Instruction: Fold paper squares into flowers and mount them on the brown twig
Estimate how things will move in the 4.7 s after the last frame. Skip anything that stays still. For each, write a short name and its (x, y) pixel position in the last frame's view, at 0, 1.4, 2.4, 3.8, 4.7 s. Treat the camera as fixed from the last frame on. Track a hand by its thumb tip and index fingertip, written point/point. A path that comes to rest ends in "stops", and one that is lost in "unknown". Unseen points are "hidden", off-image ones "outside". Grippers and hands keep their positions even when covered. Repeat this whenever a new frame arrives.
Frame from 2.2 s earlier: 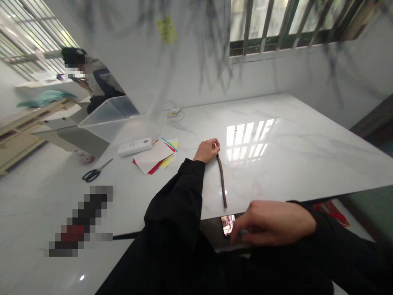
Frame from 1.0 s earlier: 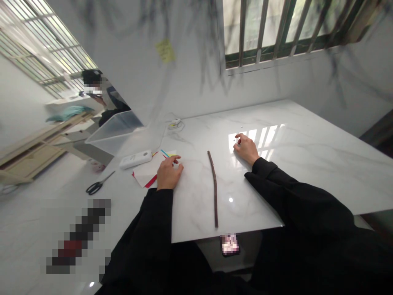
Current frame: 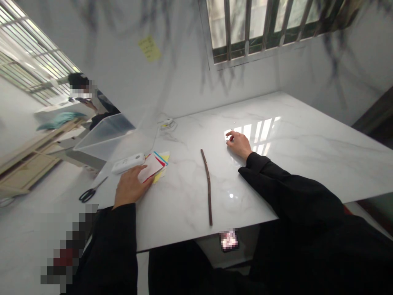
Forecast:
white paper square: (150, 166) (182, 132) (212, 134) (207, 145) (209, 148)
left hand: (152, 176)/(148, 167) (171, 132)/(168, 134) (190, 138)/(198, 139) (207, 146)/(203, 144) (206, 144)/(205, 150)
right hand: (229, 141)/(226, 137) (219, 139)/(220, 132) (223, 138)/(223, 138) (218, 138)/(218, 146) (215, 146)/(215, 148)

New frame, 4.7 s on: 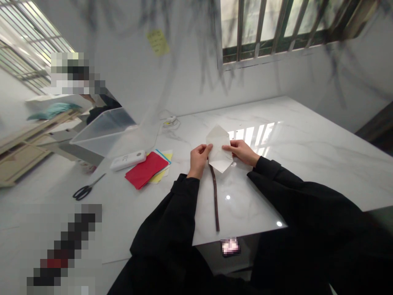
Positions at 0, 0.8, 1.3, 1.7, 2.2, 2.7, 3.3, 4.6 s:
white paper square: (219, 148) (220, 150) (222, 151) (223, 151) (228, 142) (224, 142) (223, 139) (221, 154)
left hand: (213, 144)/(211, 150) (213, 143)/(212, 150) (216, 145)/(213, 150) (219, 148)/(215, 150) (221, 159)/(223, 143) (226, 153)/(216, 136) (220, 147)/(216, 147) (220, 149)/(214, 139)
right hand: (223, 147)/(221, 149) (222, 149)/(222, 151) (221, 150)/(223, 152) (221, 151)/(222, 152) (226, 141)/(227, 143) (222, 146)/(223, 149) (222, 147)/(223, 150) (221, 155)/(224, 157)

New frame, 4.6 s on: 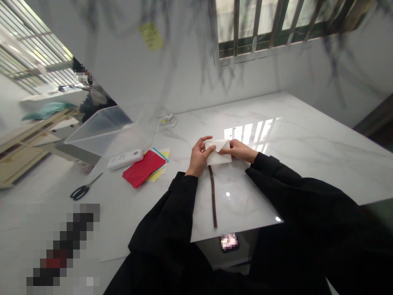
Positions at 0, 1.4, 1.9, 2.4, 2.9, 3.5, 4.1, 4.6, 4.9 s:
white paper square: (218, 152) (215, 147) (215, 145) (214, 145) (207, 140) (210, 142) (212, 145) stops
left hand: (217, 146)/(211, 137) (212, 144)/(206, 139) (215, 145)/(213, 143) (215, 145)/(213, 147) (208, 141)/(207, 143) (211, 143)/(209, 146) (213, 145)/(211, 147) stops
right hand: (218, 152)/(221, 155) (219, 145)/(218, 147) (219, 146)/(218, 147) (218, 144)/(219, 146) (231, 137)/(232, 135) (232, 135)/(232, 136) (226, 140)/(229, 141) (225, 140)/(228, 140) (225, 137)/(226, 137)

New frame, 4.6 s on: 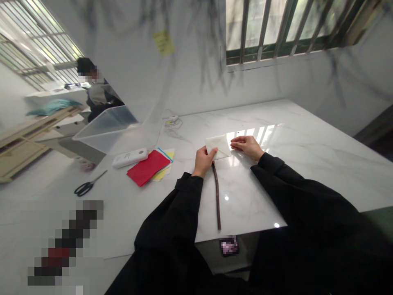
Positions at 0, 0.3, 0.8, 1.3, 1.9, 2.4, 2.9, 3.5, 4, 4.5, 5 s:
white paper square: (217, 147) (217, 148) (217, 149) (220, 149) (220, 149) (222, 148) (221, 147) (238, 133) (231, 144) stops
brown twig: (217, 190) (217, 190) (217, 190) (217, 190) (217, 190) (217, 190) (217, 190) (216, 188) (202, 180) (206, 183) (205, 186)
small metal pin: (232, 139) (230, 139) (224, 149) hidden hidden hidden hidden hidden hidden hidden hidden
right hand: (229, 143)/(232, 143) (230, 140)/(231, 140) (224, 149)/(224, 149) (223, 150)/(222, 151) (222, 150)/(222, 150) (222, 149)/(223, 138) (221, 150)/(220, 146) (239, 134)/(236, 133) (232, 145)/(228, 143) (229, 149)/(229, 147) (228, 148)/(227, 146)

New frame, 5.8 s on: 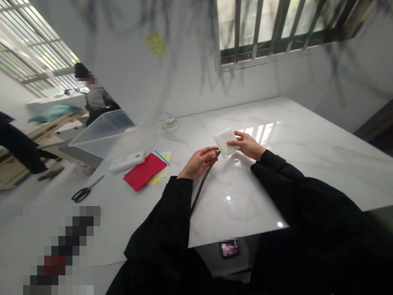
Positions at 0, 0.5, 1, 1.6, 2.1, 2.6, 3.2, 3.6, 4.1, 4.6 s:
white paper square: (226, 143) (227, 142) (214, 132) (216, 133) (223, 139) (220, 136) (216, 132) (214, 131) (192, 129) (198, 135)
brown twig: (202, 184) (202, 182) (203, 177) (203, 179) (202, 180) (201, 180) (201, 178) (202, 177) (218, 167) (225, 171)
small metal pin: hidden hidden (215, 133) (216, 133) (223, 138) (220, 136) (216, 133) (214, 132) (192, 129) (199, 134)
left hand: (217, 154)/(219, 150) (218, 157)/(219, 151) (211, 149)/(209, 146) (211, 150)/(209, 146) (216, 153)/(214, 150) (214, 152)/(212, 148) (211, 150)/(209, 146) (210, 149)/(208, 145) (203, 146)/(199, 142) (200, 146)/(197, 141)
right hand: (228, 144)/(227, 137) (229, 143)/(229, 137) (231, 136)/(231, 133) (235, 145)/(231, 148) (239, 142)/(235, 125) (238, 145)/(231, 136) (233, 148)/(229, 138) (227, 153)/(224, 156) (217, 155)/(215, 160) (216, 162)/(216, 168)

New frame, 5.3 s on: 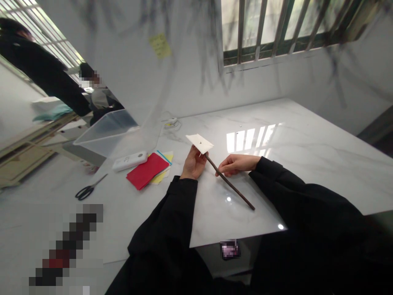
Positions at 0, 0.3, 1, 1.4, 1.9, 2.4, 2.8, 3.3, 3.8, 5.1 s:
white paper square: (200, 143) (207, 145) (213, 148) (212, 148) (213, 148) (214, 147) (213, 147) (218, 141) (217, 145) (208, 144)
brown twig: (227, 182) (229, 188) (233, 193) (232, 193) (231, 194) (228, 193) (228, 194) (224, 183) (226, 187) (232, 207)
small metal pin: (200, 143) (208, 144) (214, 147) (214, 147) (214, 147) (214, 147) (215, 147) (218, 140) (213, 146) hidden
left hand: (200, 145)/(197, 144) (205, 144)/(206, 141) (212, 146)/(213, 142) (211, 145)/(213, 142) (212, 146)/(213, 142) (213, 146)/(214, 142) (213, 146)/(214, 143) (211, 148)/(208, 146) (209, 142)/(211, 143) (197, 144)/(199, 144)
right hand: (219, 171)/(217, 176) (217, 153)/(214, 158) (219, 150)/(220, 152) (220, 150)/(220, 152) (219, 149)/(222, 151) (220, 148)/(222, 150) (222, 149)/(222, 150) (225, 145)/(226, 147) (223, 148)/(222, 150) (200, 201)/(199, 199)

